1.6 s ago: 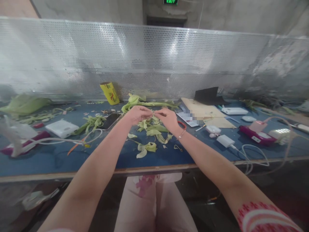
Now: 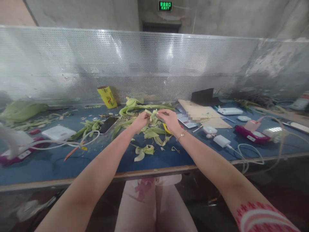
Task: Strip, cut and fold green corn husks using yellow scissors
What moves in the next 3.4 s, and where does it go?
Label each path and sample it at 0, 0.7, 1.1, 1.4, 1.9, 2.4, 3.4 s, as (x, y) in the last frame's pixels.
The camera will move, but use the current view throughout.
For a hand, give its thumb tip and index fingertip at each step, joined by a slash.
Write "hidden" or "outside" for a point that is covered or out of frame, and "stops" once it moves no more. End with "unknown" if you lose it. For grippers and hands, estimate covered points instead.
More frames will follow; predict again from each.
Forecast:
right hand: (157, 113)/(157, 113) (157, 114)/(156, 114) (159, 111)/(160, 111) (159, 111)/(159, 111) (162, 109)/(163, 108) (160, 111)/(160, 111) (160, 112)/(158, 111)

